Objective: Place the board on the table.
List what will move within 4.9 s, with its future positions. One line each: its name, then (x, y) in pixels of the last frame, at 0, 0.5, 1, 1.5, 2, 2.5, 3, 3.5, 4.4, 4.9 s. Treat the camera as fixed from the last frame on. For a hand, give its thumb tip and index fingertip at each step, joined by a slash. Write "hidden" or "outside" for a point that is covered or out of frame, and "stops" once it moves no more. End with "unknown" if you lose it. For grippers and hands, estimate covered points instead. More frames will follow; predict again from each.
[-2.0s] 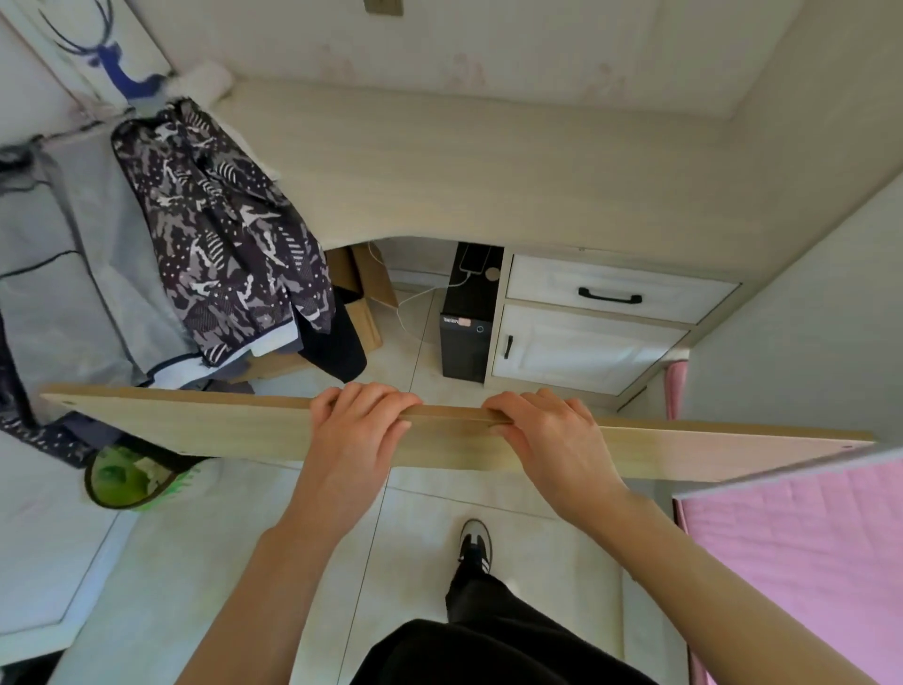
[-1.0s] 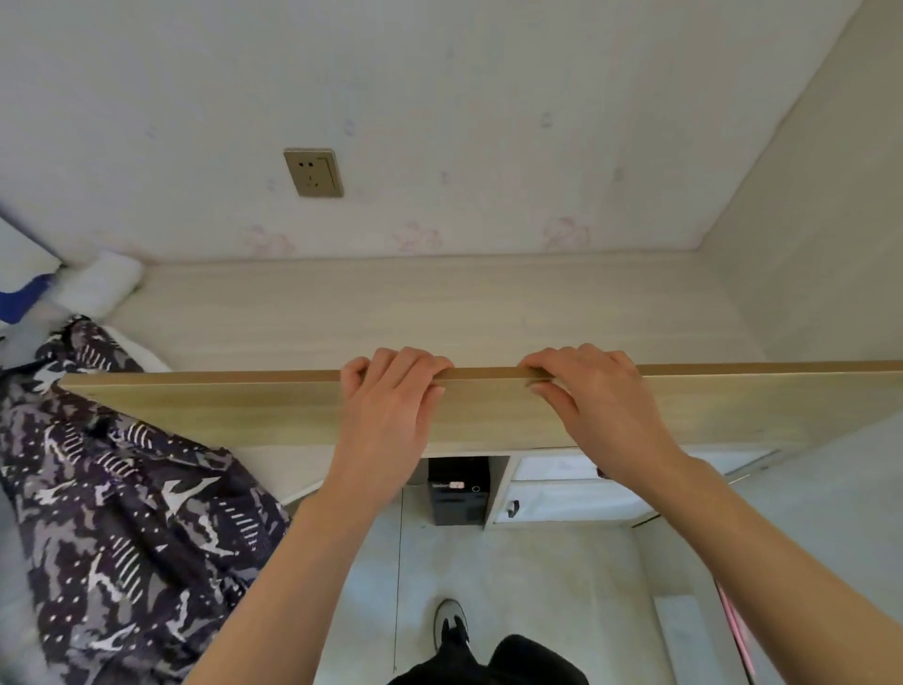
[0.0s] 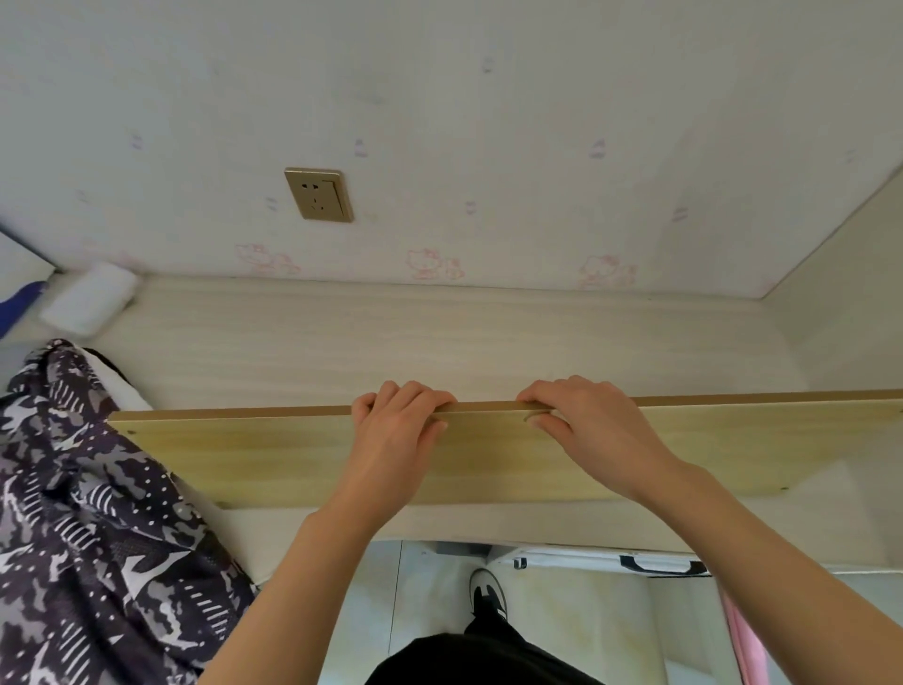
long wooden board: (491, 455) (485, 431) (487, 404) (480, 411) (477, 415) (479, 412) (469, 409) (434, 414) (426, 420) (423, 428)
left hand: (436, 418)/(452, 402) (418, 396)/(419, 371) (430, 418)/(412, 373) (433, 416)/(412, 382) (434, 414)/(413, 385) (420, 420)/(399, 389) (397, 438)/(378, 405) (368, 442)/(351, 408) (361, 448)/(344, 415) (386, 504)/(387, 475)
right hand: (528, 411)/(514, 399) (508, 383)/(494, 369) (491, 359)/(487, 335) (485, 379)/(485, 342) (492, 364)/(487, 351) (554, 438)/(559, 408) (548, 439)/(562, 405) (518, 446)/(536, 409) (507, 463)/(529, 425) (514, 548)/(540, 516)

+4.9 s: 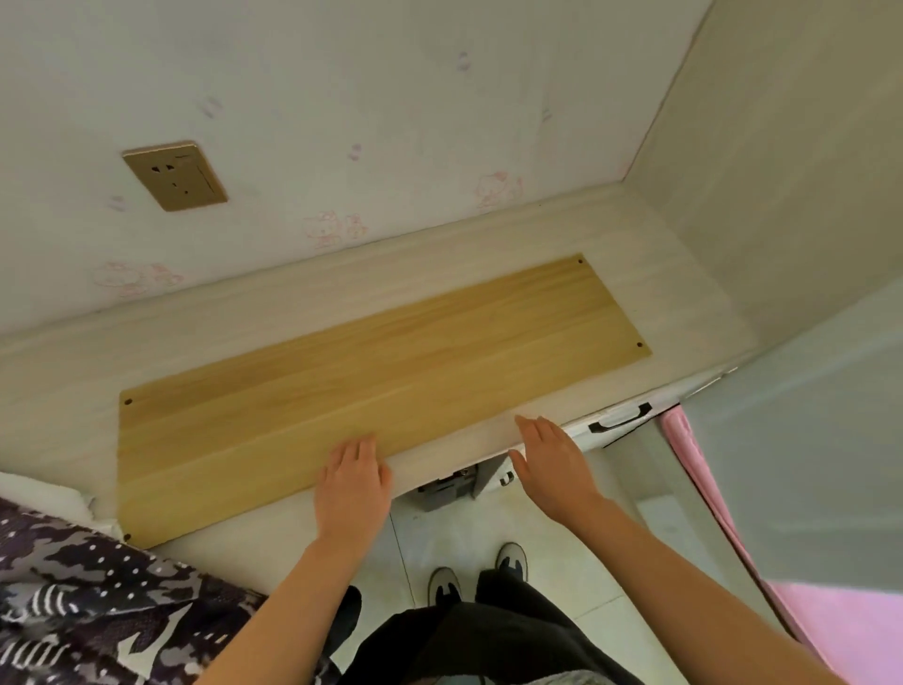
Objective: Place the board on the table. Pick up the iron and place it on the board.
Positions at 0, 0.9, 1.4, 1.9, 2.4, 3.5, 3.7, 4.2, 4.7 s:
left hand: (381, 463)/(370, 438) outside outside outside outside outside outside outside outside
right hand: (511, 445)/(520, 412) outside outside outside outside outside outside outside outside

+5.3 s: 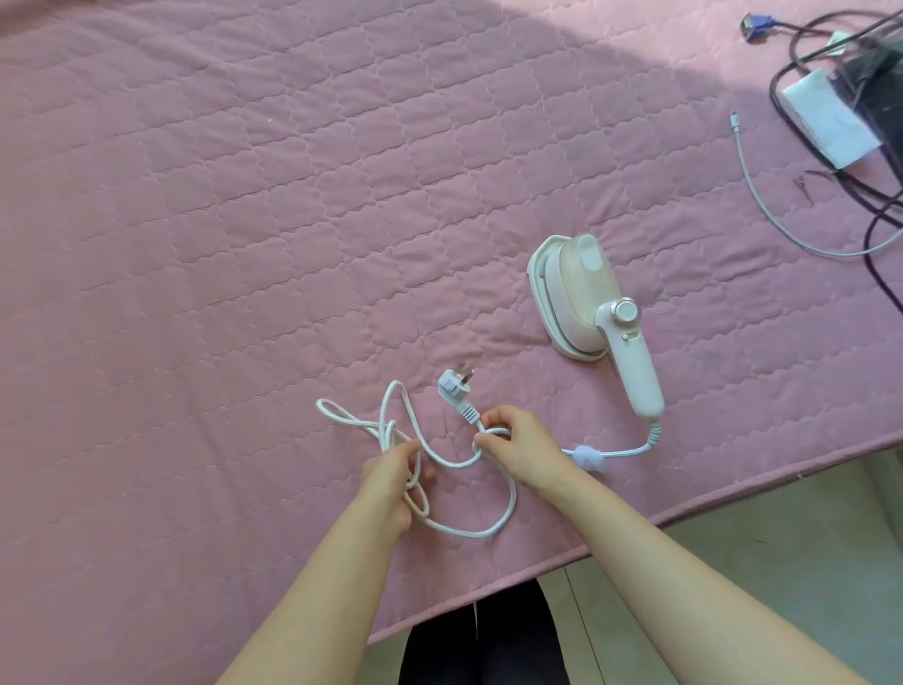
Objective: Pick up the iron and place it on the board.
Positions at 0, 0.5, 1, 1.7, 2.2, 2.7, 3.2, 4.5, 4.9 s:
small cream handheld iron: (600, 306) (600, 306) (600, 306) (597, 304) (603, 299) (637, 309) (725, 298) hidden hidden
oval iron resting base: (559, 304) (559, 304) (559, 304) (555, 299) (558, 306) (550, 333) (494, 375) hidden hidden
white iron cord with plug: (416, 459) (435, 436) (466, 372) (531, 342) (538, 343) (512, 378) (429, 496) hidden hidden
left hand: (424, 447)/(420, 448) (449, 400)/(442, 403) (484, 356)/(477, 353) (548, 322)/(548, 319) (561, 320)/(558, 326) (534, 350)/(527, 356) (469, 443)/(455, 453) unknown
right hand: (476, 441)/(476, 433) (500, 418)/(505, 420) (581, 367)/(572, 346) (604, 356)/(628, 344) (625, 347)/(640, 348) (679, 368)/(700, 371) (873, 449)/outside unknown

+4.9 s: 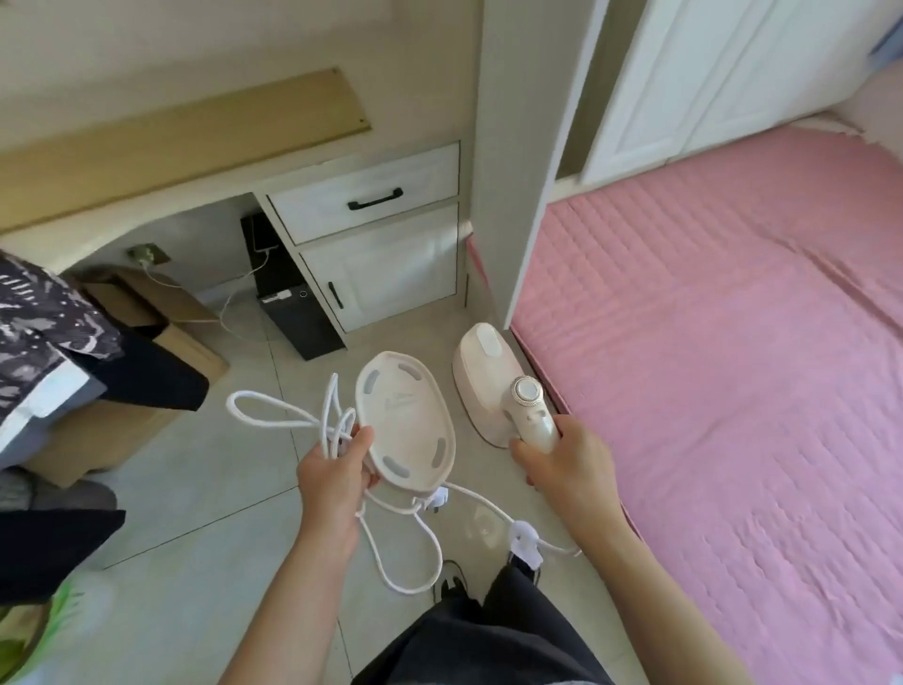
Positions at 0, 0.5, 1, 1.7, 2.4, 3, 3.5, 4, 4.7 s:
small cream handheld iron: (502, 388) (413, 276) (359, 148) (304, 71) (333, 52) (341, 53) (325, 60) (299, 77) (301, 86)
oval iron resting base: (405, 421) (330, 315) (290, 181) (255, 108) (299, 110) stops
white iron cord with plug: (346, 452) (278, 351) (242, 209) (212, 123) (262, 118) (272, 115) (261, 114) (198, 122) (152, 106)
left hand: (371, 428)/(367, 428) (301, 324)/(300, 332) (262, 186)/(259, 196) (228, 102)/(227, 116) (277, 103)/(276, 111) (285, 105)/(281, 109) (276, 109)/(271, 113) (216, 115)/(215, 121) (168, 87)/(171, 98)
right hand: (521, 445)/(537, 450) (429, 315)/(448, 320) (374, 168)/(389, 170) (303, 85)/(315, 86) (329, 58)/(342, 61) (341, 60)/(351, 61) (324, 64)/(337, 68) (293, 82)/(307, 88) (289, 94)/(315, 93)

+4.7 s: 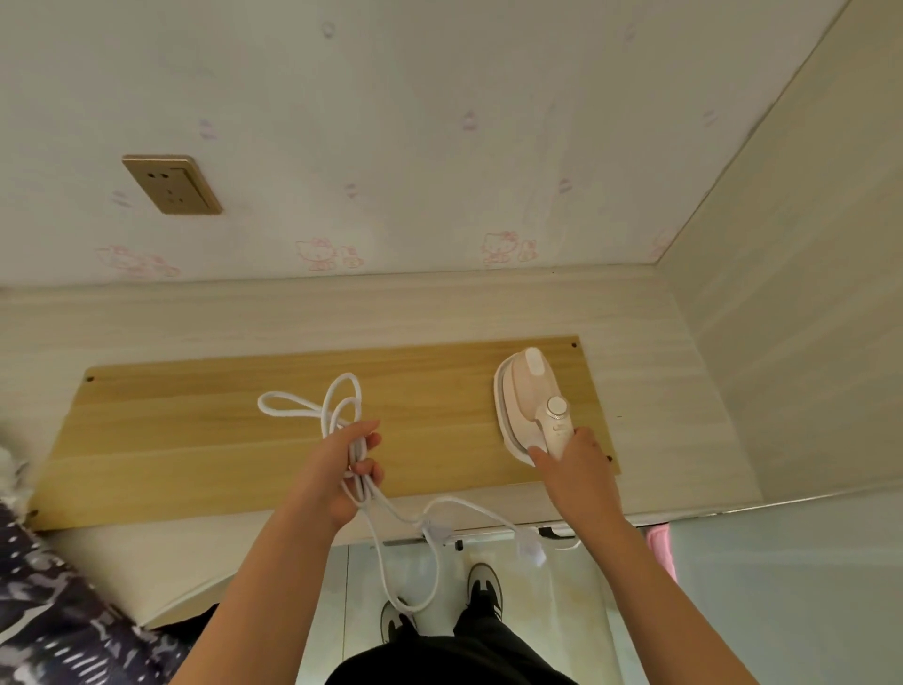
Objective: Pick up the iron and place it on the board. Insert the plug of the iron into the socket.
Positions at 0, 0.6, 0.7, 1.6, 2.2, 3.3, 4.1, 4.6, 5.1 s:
white iron cord with plug: (350, 449) (319, 429) (310, 429) (256, 407) (241, 372) (231, 384) (237, 372) (230, 362) (232, 366)
left hand: (380, 426)/(376, 425) (317, 381)/(331, 390) (298, 377)/(317, 388) (198, 442)/(208, 431) (150, 423)/(160, 417) (161, 397)/(164, 392) (146, 230)/(132, 222) (161, 215)/(155, 199) (165, 223)/(162, 205)
right hand: (535, 447)/(568, 444) (386, 487)/(387, 475) (382, 492)/(382, 481) (408, 354)/(391, 365) (425, 306)/(413, 274) (186, 248)/(188, 242) (154, 258)/(162, 257) (162, 220)/(171, 203) (174, 221)/(178, 204)

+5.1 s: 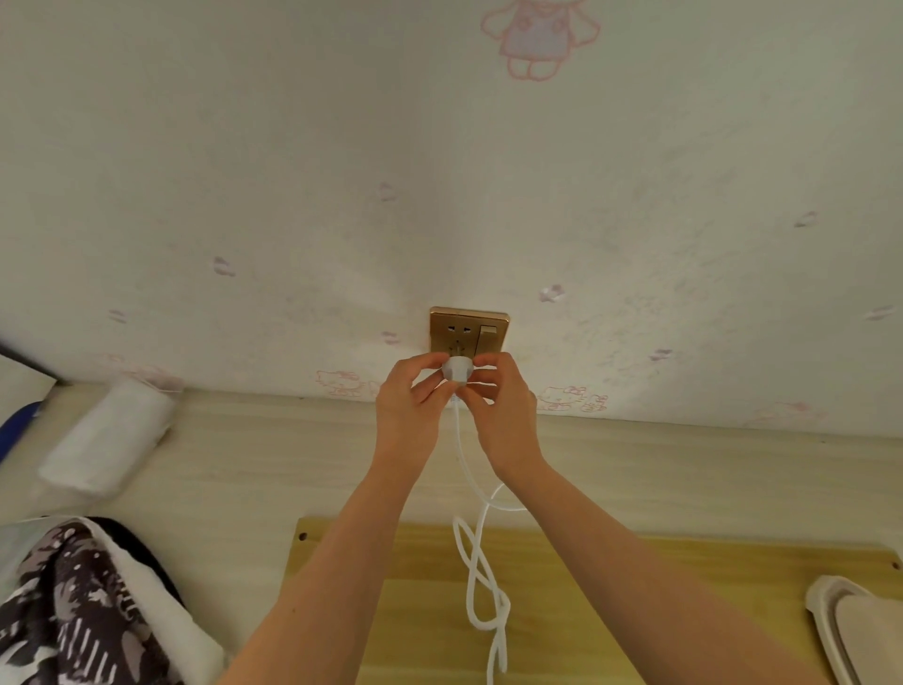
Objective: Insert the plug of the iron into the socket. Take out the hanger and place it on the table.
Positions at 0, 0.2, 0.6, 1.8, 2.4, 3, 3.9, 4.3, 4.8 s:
white iron cord with plug: (480, 551) (479, 552) (477, 551) (712, 658) stops
left hand: (449, 381)/(445, 356) (451, 374)/(446, 348) (450, 368)/(446, 347) (478, 460)/(476, 436) outside outside unknown
right hand: (461, 380)/(472, 361) (459, 373)/(471, 354) (466, 368)/(469, 358) (564, 489)/(567, 456) outside outside unknown

